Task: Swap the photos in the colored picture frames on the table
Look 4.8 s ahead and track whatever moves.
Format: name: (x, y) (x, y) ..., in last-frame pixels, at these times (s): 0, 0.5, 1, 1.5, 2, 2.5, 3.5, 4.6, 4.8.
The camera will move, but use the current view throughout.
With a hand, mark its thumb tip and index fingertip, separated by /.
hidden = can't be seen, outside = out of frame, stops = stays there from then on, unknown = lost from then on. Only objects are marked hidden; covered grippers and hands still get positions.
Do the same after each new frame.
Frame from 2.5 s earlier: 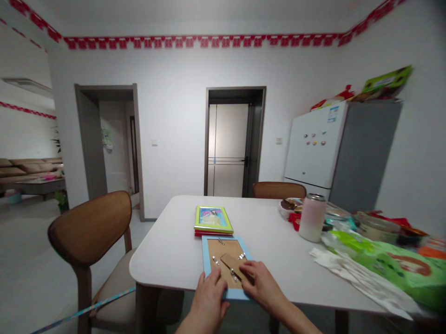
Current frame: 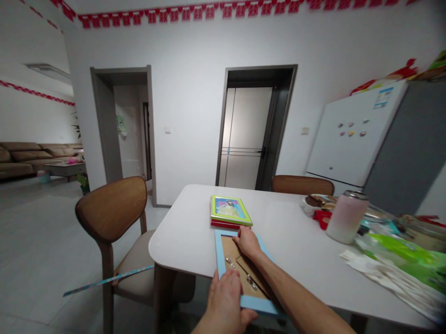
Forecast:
light blue picture frame: (247, 269) (247, 268) (247, 267) (248, 264) (260, 256) (308, 250) (305, 257) stops
brown backing board with stand: (242, 269) (243, 264) (245, 261) (247, 261) (260, 251) hidden hidden hidden hidden
lime green picture frame: (230, 210) (230, 210) (230, 210) (230, 210) (230, 210) (230, 210) (230, 213) (242, 260) (239, 261)
left hand: (256, 318)/(243, 280) (254, 319)/(245, 285) (250, 313)/(244, 282) (245, 308)/(241, 282) (278, 294)/(274, 268) (285, 264)/(280, 246) (226, 232)/(223, 233) (267, 298)/(271, 285) (267, 300)/(270, 289)
right hand: (236, 236)/(237, 236) (232, 257)/(230, 262) (243, 268)/(240, 273) (257, 305)/(249, 297) (299, 276)/(286, 266) (337, 259)/(329, 247) (231, 227)/(227, 220) (267, 268)/(256, 261) (268, 271)/(260, 268)

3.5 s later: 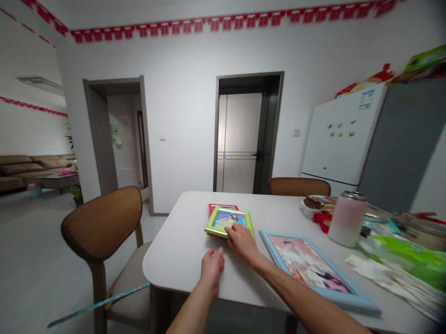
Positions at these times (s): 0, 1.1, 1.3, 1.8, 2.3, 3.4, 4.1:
lime green picture frame: (229, 223) (244, 277) (241, 278) (244, 279) (243, 283) (245, 280) (254, 300)
brown backing board with stand: hidden (253, 284) (247, 284) (248, 284) (243, 283) (243, 282) (230, 263)
left hand: (226, 245)/(222, 246) (275, 323)/(278, 307) (275, 325)/(277, 311) (237, 333)/(241, 308) outside/(243, 316) (239, 326)/(239, 311) (204, 260)/(201, 248)
right hand: (231, 238)/(226, 230) (272, 286)/(260, 277) (273, 288)/(264, 284) (258, 265)/(254, 271) (228, 275)/(222, 276) (237, 263)/(235, 254) (238, 258)/(234, 244)

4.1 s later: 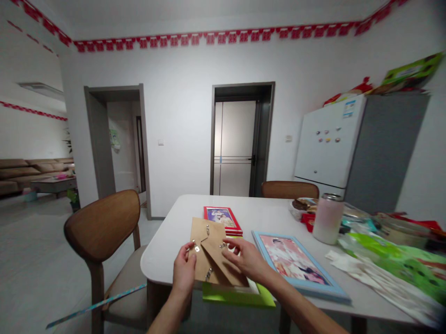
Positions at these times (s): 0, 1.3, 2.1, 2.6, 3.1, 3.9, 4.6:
lime green picture frame: (239, 288) hidden (237, 273) stops
brown backing board with stand: (216, 252) (169, 261) (169, 261) (169, 261) (169, 261) (169, 261) (173, 261)
photo of woman on blue background: hidden (230, 252) (201, 266) (202, 264) (213, 252) (234, 265) (234, 269)
left hand: (197, 255)/(195, 244) (245, 276)/(239, 248) (178, 278)/(176, 262) (202, 296)/(207, 264) (204, 253)/(205, 247) (219, 296)/(220, 271) (162, 287)/(170, 264)

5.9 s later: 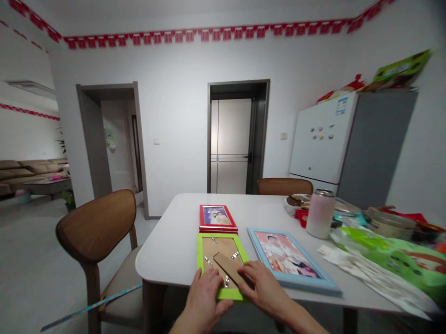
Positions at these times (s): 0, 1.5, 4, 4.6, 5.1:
lime green picture frame: (224, 264) (229, 273) (285, 250) stops
brown backing board with stand: (224, 263) (220, 272) hidden hidden hidden
red picture frame: (217, 217) (217, 217) (217, 217) (220, 218) (224, 226)
purple wedding photo with cream insert: (217, 216) (217, 216) (217, 216) (221, 217) (228, 225)
left hand: (230, 305)/(226, 287) (231, 320)/(221, 282) (246, 247)/(237, 236) (213, 250)/(217, 245) unknown
right hand: (242, 278)/(237, 275) (216, 241)/(217, 245) (295, 236)/(295, 231) (221, 231)/(219, 227) (227, 247)/(224, 236)

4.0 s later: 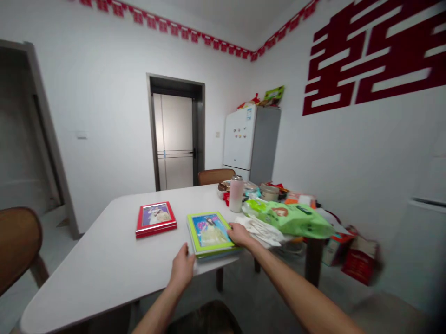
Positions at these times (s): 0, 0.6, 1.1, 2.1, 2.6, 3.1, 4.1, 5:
red picture frame: (155, 216) (157, 218) (154, 227) (159, 273) (159, 272) (155, 273) (157, 273) (160, 268)
brown backing board with stand: hidden hidden hidden (134, 280) (134, 279) (123, 278) (124, 281) (78, 289)
purple wedding photo with cream insert: (155, 215) (158, 217) (157, 225) hidden hidden hidden hidden (159, 267)
left hand: (176, 241)/(169, 232) (145, 256)/(148, 249) unknown
right hand: (214, 218)/(214, 214) (157, 232)/(155, 228) (151, 250)/(149, 239) (183, 272)/(180, 271) (171, 255)/(170, 258) (146, 287)/(140, 290) (155, 267)/(158, 258) (170, 259)/(171, 252)

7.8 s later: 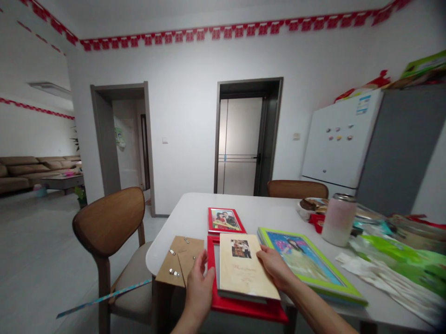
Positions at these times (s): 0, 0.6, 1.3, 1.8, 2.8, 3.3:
red picture frame: (242, 275) (242, 275) (242, 275) (235, 273) (238, 273) (233, 269)
brown backing board with stand: (180, 261) (180, 261) (184, 256) (229, 269) (236, 271) (230, 266)
left hand: (215, 269)/(208, 251) (220, 299)/(221, 271) (169, 282)/(172, 261) (228, 297)/(228, 277) (236, 315)/(229, 281) (233, 311)/(227, 284)
right hand: (254, 257)/(243, 244) (245, 255)/(244, 257) (185, 277)/(187, 262) (253, 288)/(243, 271) (251, 268)/(247, 270) (239, 301)/(235, 307)

